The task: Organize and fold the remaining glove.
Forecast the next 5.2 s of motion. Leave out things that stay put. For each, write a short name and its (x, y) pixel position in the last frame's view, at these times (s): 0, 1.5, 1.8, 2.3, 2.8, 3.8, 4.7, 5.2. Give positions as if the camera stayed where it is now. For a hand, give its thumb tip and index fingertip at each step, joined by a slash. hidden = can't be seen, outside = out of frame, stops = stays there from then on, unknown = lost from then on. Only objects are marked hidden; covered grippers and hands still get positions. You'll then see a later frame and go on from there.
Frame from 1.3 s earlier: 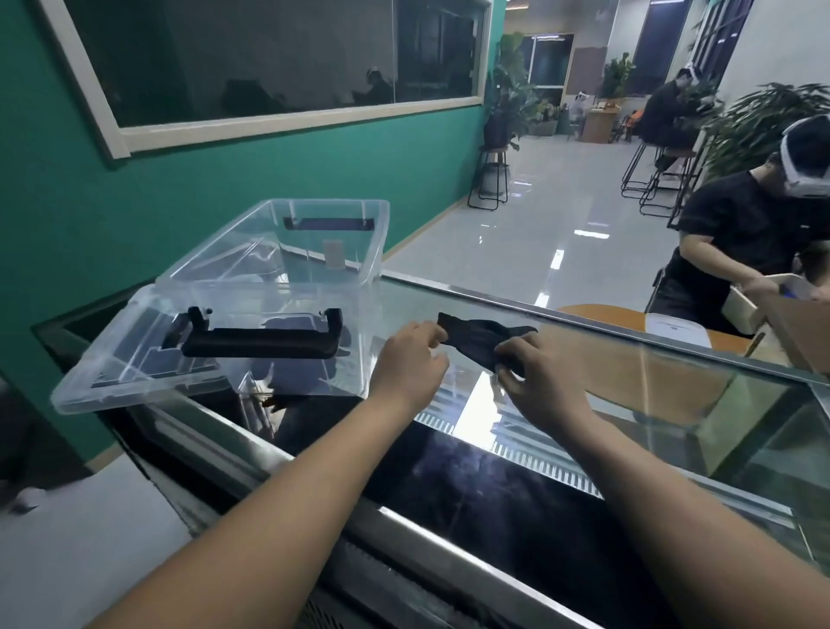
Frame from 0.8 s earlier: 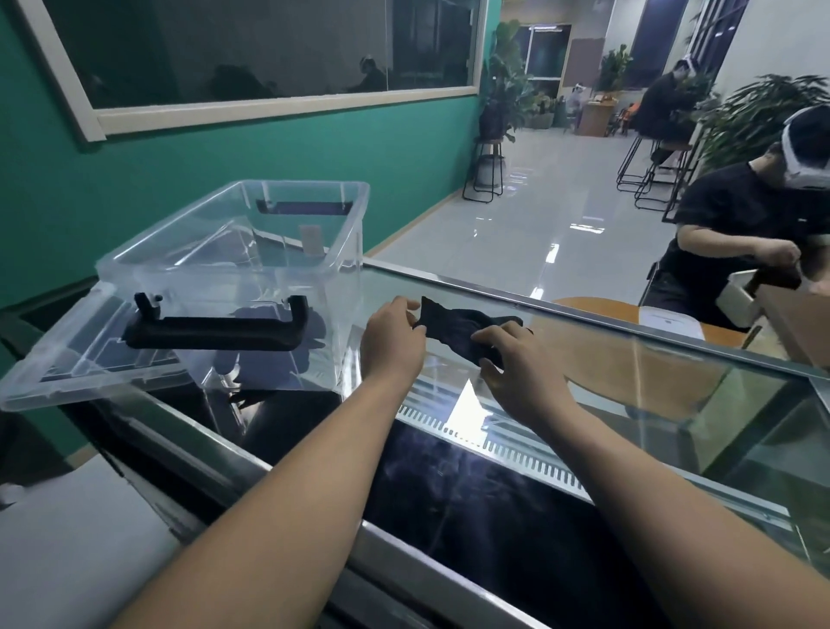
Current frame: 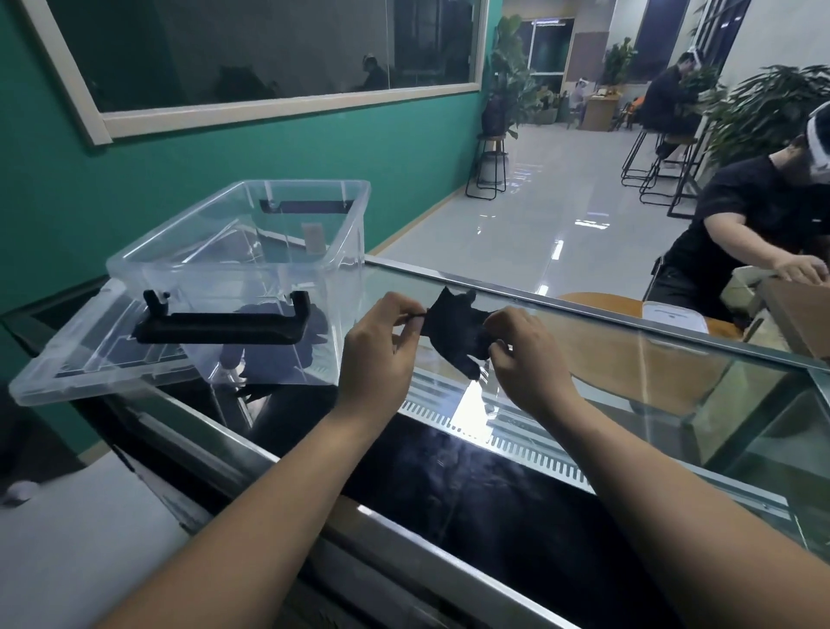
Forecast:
black glove: (455, 329) (428, 423) (428, 489) stops
black glove: hidden (457, 331) (455, 337) (424, 347) (403, 396) (431, 397) (431, 407) (432, 405)
left hand: (418, 317)/(418, 314) (422, 435)/(431, 425) (403, 405)/(416, 398) (390, 379)/(386, 331) (392, 361)/(388, 359) (435, 450)/(436, 448) (377, 371)/(387, 355) (392, 364)/(391, 367)
right hand: (502, 348)/(489, 336) (468, 355)/(474, 344) (485, 349)/(489, 353) (459, 339)/(456, 342) (410, 340)/(428, 382) (479, 306)/(439, 343) (469, 309)/(432, 342) (467, 311)/(430, 344)

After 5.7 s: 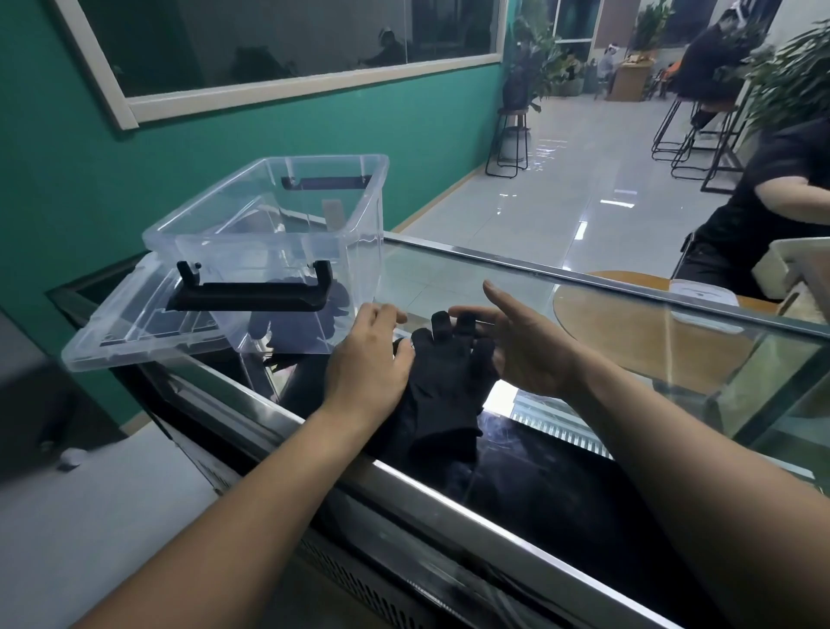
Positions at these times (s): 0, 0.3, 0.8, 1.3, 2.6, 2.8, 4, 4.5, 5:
black glove: (445, 379) (459, 372) (464, 372) (454, 386) (452, 389) (454, 382) (439, 379) (442, 381) (443, 387)
left hand: (406, 338)/(403, 323) (450, 375)/(449, 357) (466, 384)/(461, 375) (474, 407)/(466, 363) (480, 412)/(474, 371) (478, 433)/(466, 396) (436, 380)/(437, 378) (426, 386)/(434, 386) (445, 405)/(444, 384)
right hand: (484, 282)/(447, 314) (483, 286)/(449, 314) (487, 324)/(465, 323) (492, 310)/(479, 308) (494, 351)/(500, 341) (505, 341)/(503, 331) (454, 378)/(469, 394) (469, 384)/(461, 381) (469, 408)/(457, 387)

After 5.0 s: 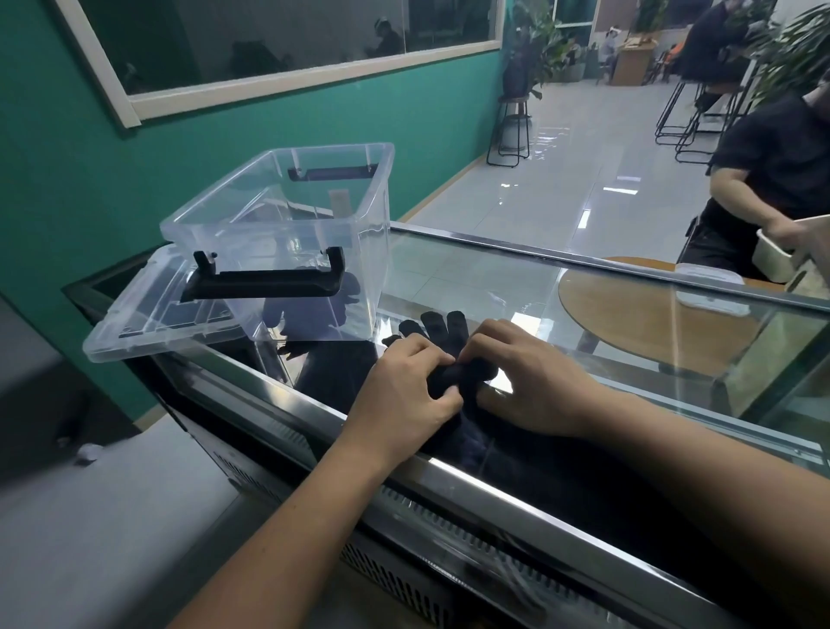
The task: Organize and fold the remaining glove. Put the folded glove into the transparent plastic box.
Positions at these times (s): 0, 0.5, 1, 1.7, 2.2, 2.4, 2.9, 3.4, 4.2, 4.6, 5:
black glove: (455, 368) (457, 363) (454, 366) (463, 358) (458, 367) (456, 367) (457, 362) (461, 344) (301, 165) (329, 195) hidden
left hand: (457, 385)/(456, 366) (440, 353)/(436, 352) (426, 358)/(432, 347) (444, 369)/(446, 350) (429, 347)/(430, 353) (425, 354)/(434, 348) (432, 379)/(443, 340) (428, 356)/(450, 320) (270, 168)/(291, 151) (318, 200)/(319, 174) (297, 166)/(298, 165)
right hand: (481, 388)/(468, 368) (477, 355)/(476, 344) (483, 356)/(482, 348) (479, 372)/(472, 354) (475, 354)/(480, 344) (478, 353)/(485, 345) (471, 378)/(471, 356) (476, 356)/(472, 335) (320, 171)/(327, 160) (347, 199)/(329, 182) (344, 168)/(321, 178)

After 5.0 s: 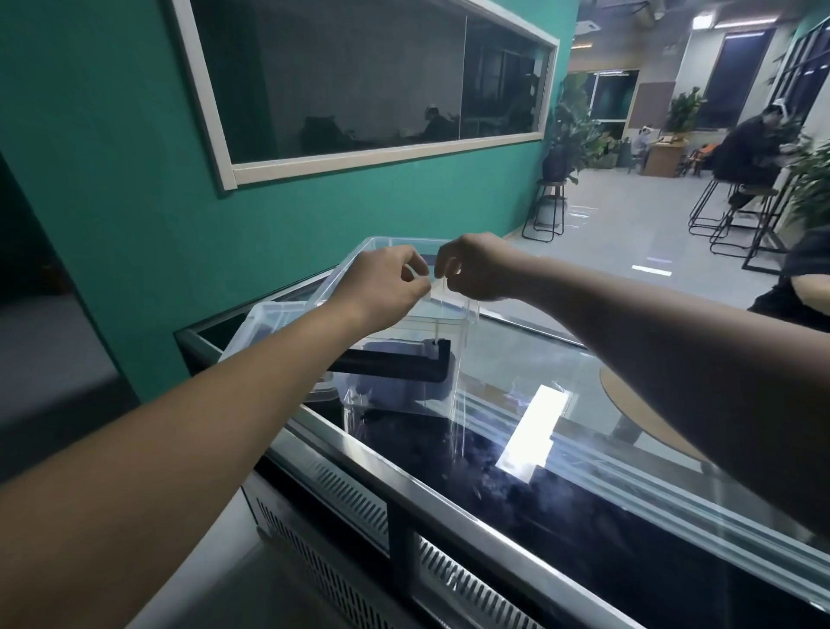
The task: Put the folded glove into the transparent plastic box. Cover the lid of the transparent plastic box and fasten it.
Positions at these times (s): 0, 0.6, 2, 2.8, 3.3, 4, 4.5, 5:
clear plastic lid with black handle: (276, 328) (276, 328) (282, 351) (258, 261) (372, 249) (411, 269) (408, 275) (418, 287)
left hand: (425, 274)/(422, 271) (291, 309)/(296, 305) (294, 347)/(276, 359) (259, 256)/(222, 271) (374, 241)/(343, 256) (415, 265)/(391, 267) (411, 267)/(386, 277) (413, 283)/(401, 281)
right hand: (457, 275)/(435, 280) (415, 299)/(411, 304) (479, 394)/(484, 386) (479, 401)/(479, 392) (477, 401)/(478, 392) (478, 400)/(479, 392) (479, 397)/(478, 388) (518, 291)/(520, 286)

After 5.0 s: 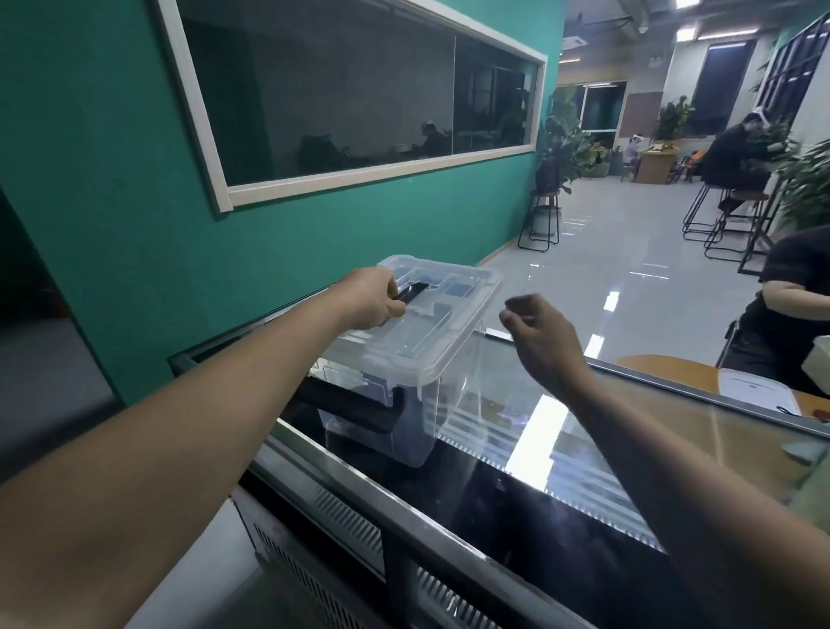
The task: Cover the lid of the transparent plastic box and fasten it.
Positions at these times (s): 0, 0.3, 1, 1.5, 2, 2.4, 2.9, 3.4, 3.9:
clear plastic lid with black handle: (407, 309) (417, 315) (431, 314) (425, 315) stops
transparent plastic box with black latches: (402, 362) (417, 364) (431, 367) stops
left hand: (402, 306)/(390, 303) (406, 311)/(403, 302) (396, 305)/(420, 299) (319, 300)/(321, 292) (319, 333)/(327, 340) (305, 335)/(318, 343) (317, 316)/(330, 327) (324, 305)/(324, 319) (319, 312)/(329, 323)
right hand: (505, 311)/(507, 306) (535, 279)/(545, 278) (539, 309)/(529, 337) (542, 293)/(535, 311) (499, 310)/(518, 320) (511, 292)/(519, 311) (514, 293)/(520, 308) (516, 299)/(520, 312) (525, 301)/(521, 312)

